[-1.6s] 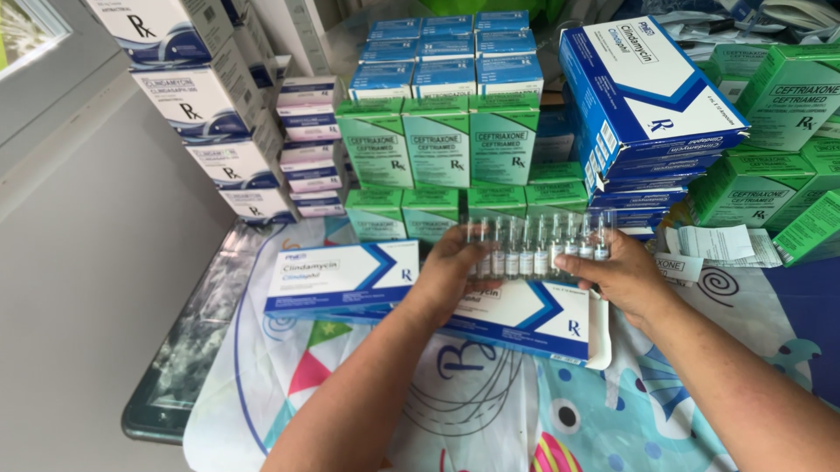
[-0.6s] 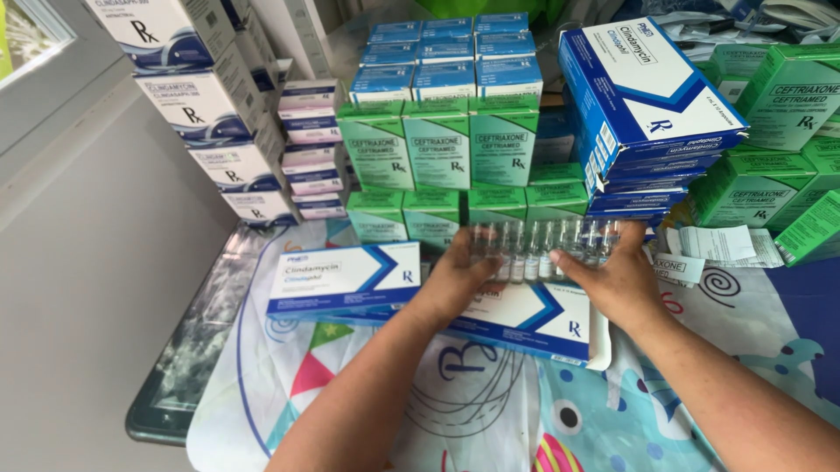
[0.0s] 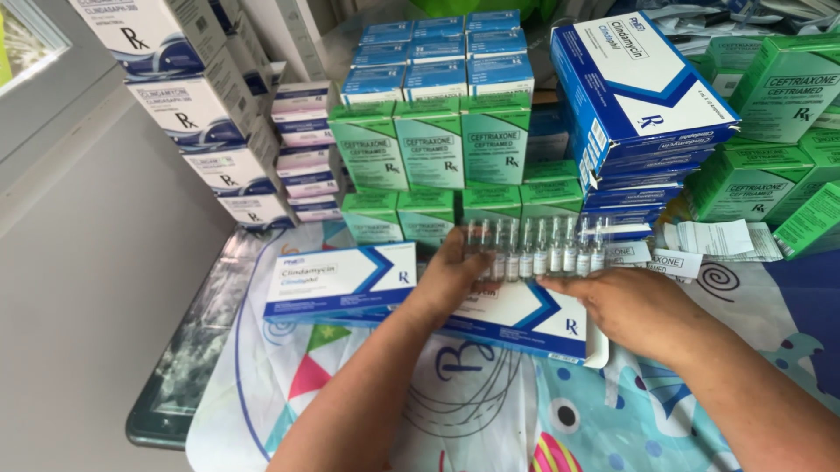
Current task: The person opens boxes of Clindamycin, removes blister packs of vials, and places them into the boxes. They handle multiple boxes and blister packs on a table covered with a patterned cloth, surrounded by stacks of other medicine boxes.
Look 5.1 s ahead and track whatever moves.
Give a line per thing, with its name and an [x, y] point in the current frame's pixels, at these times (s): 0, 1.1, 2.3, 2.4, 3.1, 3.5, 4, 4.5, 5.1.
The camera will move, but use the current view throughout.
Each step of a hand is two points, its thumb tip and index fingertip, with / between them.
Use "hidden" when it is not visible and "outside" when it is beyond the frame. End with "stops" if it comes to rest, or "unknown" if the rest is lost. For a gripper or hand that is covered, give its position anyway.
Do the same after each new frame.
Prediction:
right hand: [590, 302]/[534, 274] [572, 319]/[531, 298] [558, 319]/[511, 282] [553, 321]/[498, 285] [552, 330]/[495, 297] [549, 340]/[496, 320] [549, 342]/[495, 321] [549, 342]/[495, 320] [546, 334]/[502, 283]

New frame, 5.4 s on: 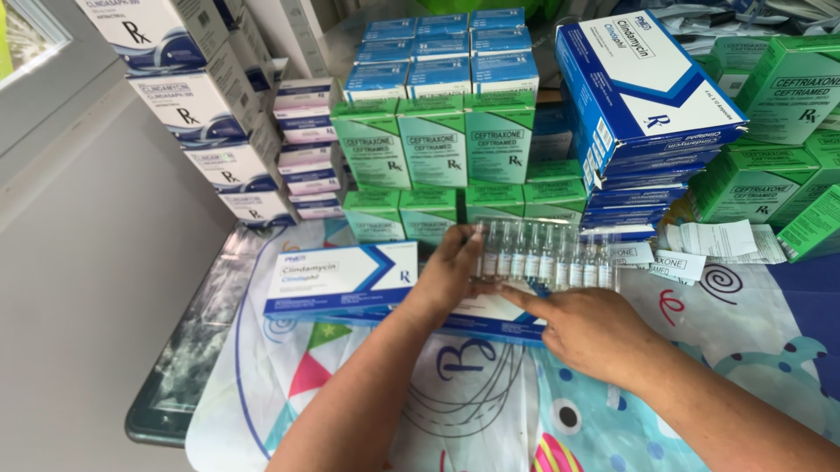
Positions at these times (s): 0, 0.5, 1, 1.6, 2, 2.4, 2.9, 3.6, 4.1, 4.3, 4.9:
left hand: [478, 239]/[484, 232] [476, 252]/[483, 229] [478, 242]/[483, 230] [483, 246]/[482, 229] [484, 261]/[482, 229] [481, 243]/[483, 229] [488, 250]/[483, 230] stops
right hand: [550, 333]/[500, 285] [560, 329]/[513, 281] [561, 331]/[511, 282] [563, 320]/[531, 295] [582, 300]/[539, 261] [585, 296]/[544, 268] [584, 298]/[560, 283] [609, 282]/[579, 265] [616, 288]/[568, 259] [611, 301]/[564, 275] [622, 308]/[570, 277]

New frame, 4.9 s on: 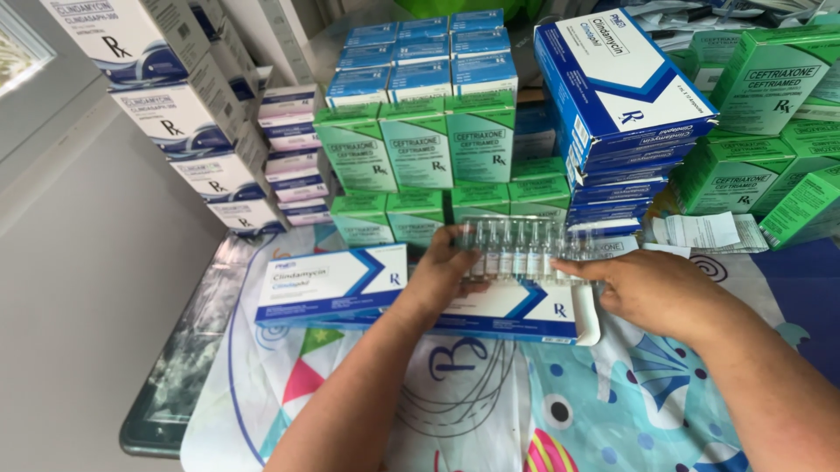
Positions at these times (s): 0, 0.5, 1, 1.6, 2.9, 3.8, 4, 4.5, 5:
left hand: [475, 251]/[470, 229] [475, 252]/[469, 230] [475, 252]/[470, 230] [476, 251]/[469, 230] [479, 252]/[471, 232] [508, 267]/[468, 238] [509, 272]/[467, 238] [504, 260]/[469, 239] [499, 259]/[475, 242]
right hand: [610, 302]/[558, 274] [622, 304]/[566, 279] [582, 276]/[607, 269] [575, 276]/[611, 266] [574, 246]/[603, 247] [547, 257]/[593, 244] [542, 270]/[593, 245] [534, 284]/[587, 232] [537, 275]/[590, 235]

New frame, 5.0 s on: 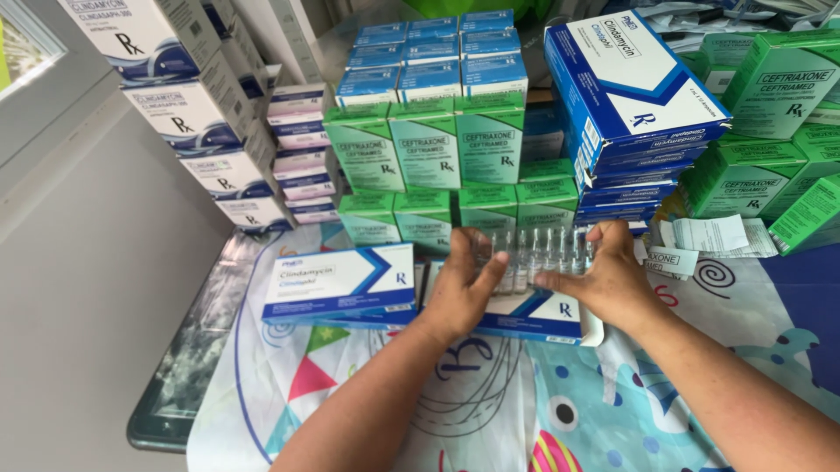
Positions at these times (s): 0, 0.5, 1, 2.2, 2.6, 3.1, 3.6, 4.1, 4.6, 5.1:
clear blister tray of vials: [530, 260] [539, 258] [541, 259] [633, 282] hidden hidden hidden hidden hidden hidden
blue and white Clindamycin box: [501, 302] [501, 302] [501, 302] [496, 290] [502, 296] [504, 297] [506, 297] [509, 289] [520, 289] [529, 296]
left hand: [505, 258]/[482, 241] [512, 268]/[487, 244] [494, 252]/[481, 241] [514, 336]/[515, 241] [525, 344]/[526, 246] [529, 344]/[529, 246] [528, 347]/[531, 244] [532, 340]/[525, 236] [538, 341]/[539, 243] [548, 348]/[555, 259]
right hand: [543, 276]/[597, 236] [545, 269]/[603, 228] [563, 264]/[600, 233] [655, 276]/[667, 250] [580, 293]/[579, 282] [582, 297]/[590, 294] [585, 297]/[587, 286] [596, 289]/[595, 274] [614, 293]/[598, 253] [618, 291]/[573, 245]

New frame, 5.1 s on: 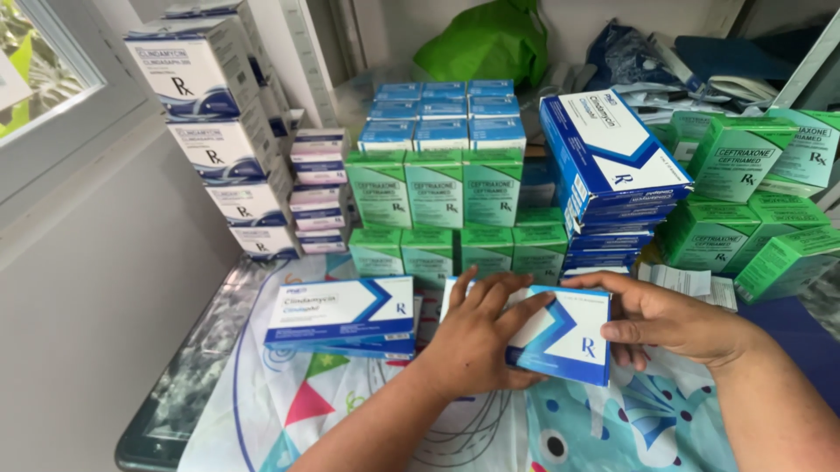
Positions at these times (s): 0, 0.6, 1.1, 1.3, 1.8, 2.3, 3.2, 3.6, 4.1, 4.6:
blue and white Clindamycin box: [525, 328] [579, 312] [545, 327] stops
blue and white Clindamycin box: [341, 309] [341, 309] [341, 309] [341, 309] [355, 294] [369, 290] [424, 297] [455, 306] [463, 306] [450, 299]
left hand: [541, 380]/[548, 295] [515, 351]/[517, 314] [486, 300]/[472, 292] [394, 247]/[373, 258] [323, 246]/[292, 248] [330, 245]/[306, 246] [453, 340]/[443, 246] [476, 344]/[485, 260] [480, 343]/[493, 261] [471, 341]/[482, 256]
right hand: [605, 326]/[564, 284] [636, 312]/[637, 283] [553, 363]/[566, 349] [516, 373]/[520, 354] [465, 335]/[475, 314] [431, 285]/[452, 285] [497, 285]/[497, 278] [539, 285]/[523, 286] [545, 300]/[528, 283] [531, 306]/[532, 302]

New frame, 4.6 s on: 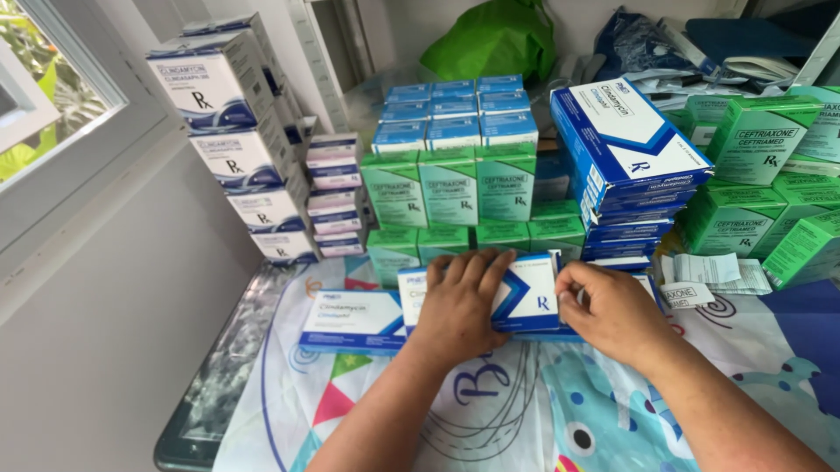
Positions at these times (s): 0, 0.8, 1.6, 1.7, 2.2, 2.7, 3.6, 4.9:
blue and white Clindamycin box: [479, 295] [482, 296] [502, 314] [495, 313] [462, 325] [519, 374] [514, 379] [514, 379]
clear blister tray of vials: hidden hidden hidden [590, 310] [629, 301] [617, 297] [527, 299] [528, 298]
folded white paper leaflet: hidden hidden hidden hidden [639, 299] [613, 293] [540, 338] hidden
left hand: [503, 335]/[511, 251] [507, 334]/[504, 248] [519, 353]/[527, 266] [518, 352]/[520, 265] [496, 366]/[481, 279] [536, 395]/[532, 329] [491, 296]/[491, 274] [473, 289]/[475, 258]
right hand: [560, 300]/[561, 295] [566, 298]/[572, 289] [573, 303]/[582, 316] [594, 296]/[603, 309] [684, 255]/[674, 261] [666, 261]/[653, 268] [563, 284]/[585, 247] [609, 287]/[598, 283]

